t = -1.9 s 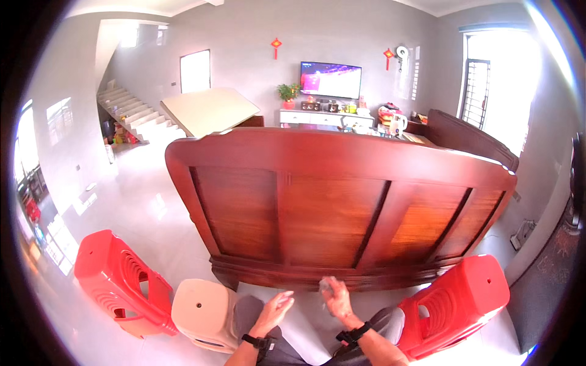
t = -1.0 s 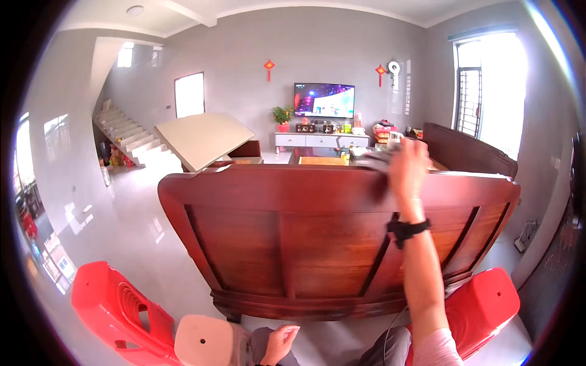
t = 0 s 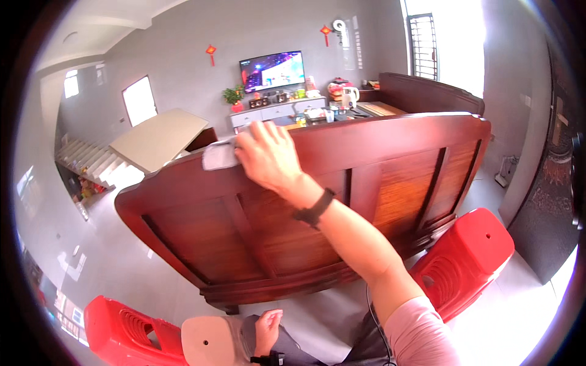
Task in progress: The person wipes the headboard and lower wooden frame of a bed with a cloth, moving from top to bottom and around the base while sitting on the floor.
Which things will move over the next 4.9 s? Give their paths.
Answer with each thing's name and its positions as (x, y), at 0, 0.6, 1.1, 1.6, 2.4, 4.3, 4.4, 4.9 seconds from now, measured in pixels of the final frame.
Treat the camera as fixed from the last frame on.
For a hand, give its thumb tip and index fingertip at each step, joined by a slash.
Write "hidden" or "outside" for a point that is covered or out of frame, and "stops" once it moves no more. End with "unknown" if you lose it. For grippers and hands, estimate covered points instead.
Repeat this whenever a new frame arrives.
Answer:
grey cleaning cloth: (223, 155) (404, 114) (353, 171) (340, 186) (336, 244) (251, 212) (250, 212) (289, 200)
left hand: (281, 315)/(281, 313) (282, 313)/(283, 309) (280, 312)/(281, 308) (283, 313)/(283, 308) (271, 312)/(274, 306) (267, 313)/(270, 305) stops
right hand: (243, 150)/(246, 142) (411, 122)/(418, 108) (354, 185)/(357, 164) (352, 195)/(349, 176) (341, 252)/(343, 239) (260, 218)/(250, 198) (259, 217)/(249, 197) (302, 203)/(304, 180)

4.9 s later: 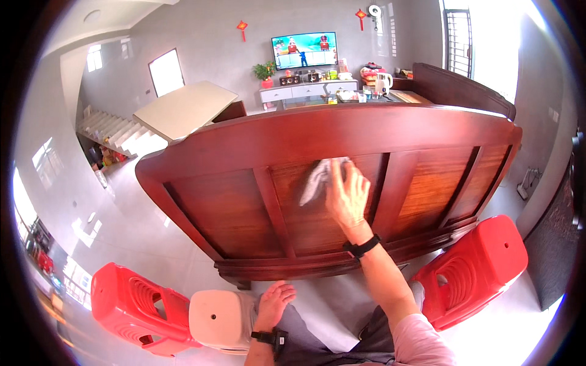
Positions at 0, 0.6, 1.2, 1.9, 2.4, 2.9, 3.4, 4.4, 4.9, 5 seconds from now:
grey cleaning cloth: (320, 177) (361, 178) (366, 184) (281, 218) (330, 201) (372, 174) (361, 205) (294, 206) (297, 244) (293, 248)
right hand: (333, 182)/(338, 158) (369, 183)/(383, 164) (371, 192)/(381, 174) (291, 220)/(287, 203) (345, 204)/(345, 190) (386, 178)/(387, 161) (367, 215)/(380, 199) (303, 215)/(300, 197) (302, 257)/(298, 237) (301, 259)/(299, 239)

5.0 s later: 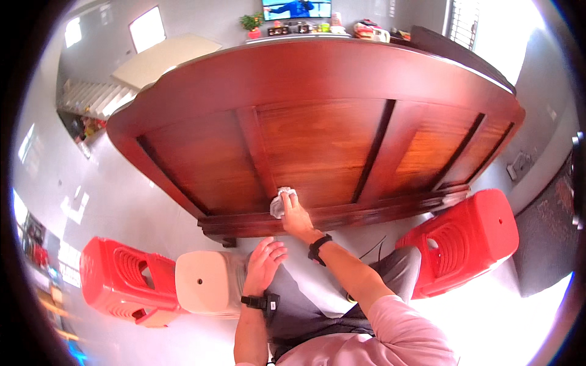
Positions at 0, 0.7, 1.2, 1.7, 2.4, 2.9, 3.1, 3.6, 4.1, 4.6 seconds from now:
grey cleaning cloth: (281, 201) (310, 160) (360, 124) (349, 180) (346, 192) (340, 206) (335, 210) (286, 207) (283, 208) (343, 194)
left hand: (269, 250)/(274, 239) (267, 248)/(272, 238) (266, 249)/(271, 238) (269, 248)/(273, 238) (267, 250)/(271, 241) (262, 254)/(267, 244) (261, 254)/(265, 245) stops
right hand: (289, 214)/(287, 191) (310, 186)/(307, 165) (354, 139)/(364, 120) (350, 190)/(350, 175) (352, 200)/(354, 185) (343, 211)/(351, 201) (333, 213)/(338, 202) (287, 211)/(290, 198) (290, 216)/(290, 199) (338, 200)/(352, 190)

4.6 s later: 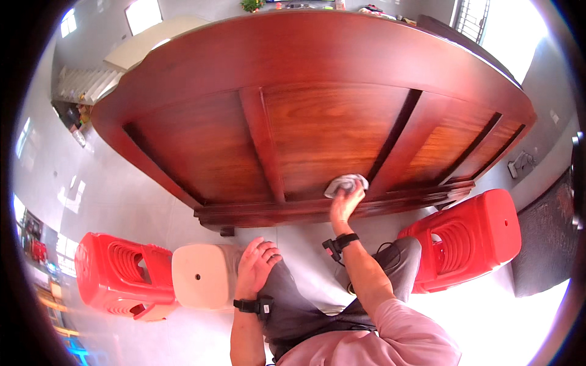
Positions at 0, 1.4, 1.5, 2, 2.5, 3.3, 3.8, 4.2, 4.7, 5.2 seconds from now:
grey cleaning cloth: (345, 185) (394, 154) (383, 171) (368, 183) (385, 159) (361, 183) (347, 201) (294, 211) (286, 167) (249, 118)
right hand: (339, 191)/(354, 181) (374, 160)/(400, 152) (370, 174)/(393, 167) (363, 188)/(377, 181) (371, 169)/(393, 157) (361, 190)/(367, 179) (348, 207)/(355, 194) (298, 208)/(301, 202) (285, 185)/(292, 161) (242, 131)/(272, 96)

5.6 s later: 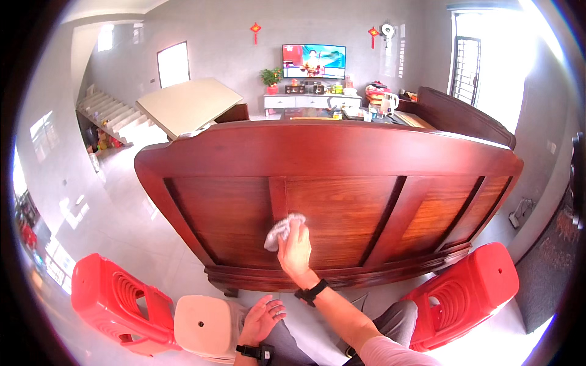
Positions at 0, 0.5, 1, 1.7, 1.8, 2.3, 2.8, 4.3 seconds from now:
grey cleaning cloth: (283, 231) (293, 276) (314, 323) (318, 321) (316, 317) (316, 316) (325, 325) (351, 271)
left hand: (262, 307)/(270, 297) (262, 307)/(268, 296) (262, 304)/(266, 296) (316, 323)/(311, 318) (309, 320)/(303, 314) (313, 309)/(315, 309) (324, 318)/(325, 318) (267, 259)/(270, 258)
right hand: (281, 237)/(293, 220) (291, 282)/(296, 269) (316, 311)/(317, 313) (328, 306)/(325, 306) (325, 306)/(324, 305) (319, 321)/(308, 310) (324, 322)/(320, 322) (354, 281)/(349, 271)

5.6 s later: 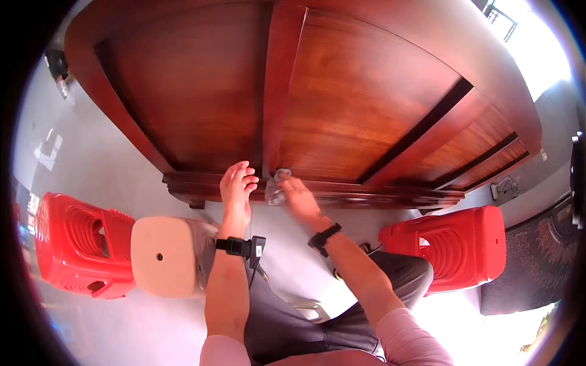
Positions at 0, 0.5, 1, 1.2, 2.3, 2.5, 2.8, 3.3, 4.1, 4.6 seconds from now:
grey cleaning cloth: (277, 187) (345, 189) (380, 207) (373, 202) (343, 208) (279, 210) (229, 179) (303, 197) (348, 229) (238, 211)
left hand: (244, 167)/(245, 163) (243, 166)/(245, 163) (240, 167)/(242, 166) (242, 166)/(244, 164) (223, 166)/(224, 166) (215, 174)/(215, 171) (210, 173)/(212, 173) (220, 173)/(221, 172) (231, 168)/(232, 166) (221, 171)/(222, 168)
right hand: (290, 197)/(283, 185) (347, 199)/(348, 187) (380, 205)/(382, 207) (373, 199)/(371, 197) (347, 208)/(344, 207) (291, 215)/(285, 207) (228, 203)/(221, 192) (309, 209)/(305, 199) (343, 244)/(346, 237) (236, 218)/(233, 217)

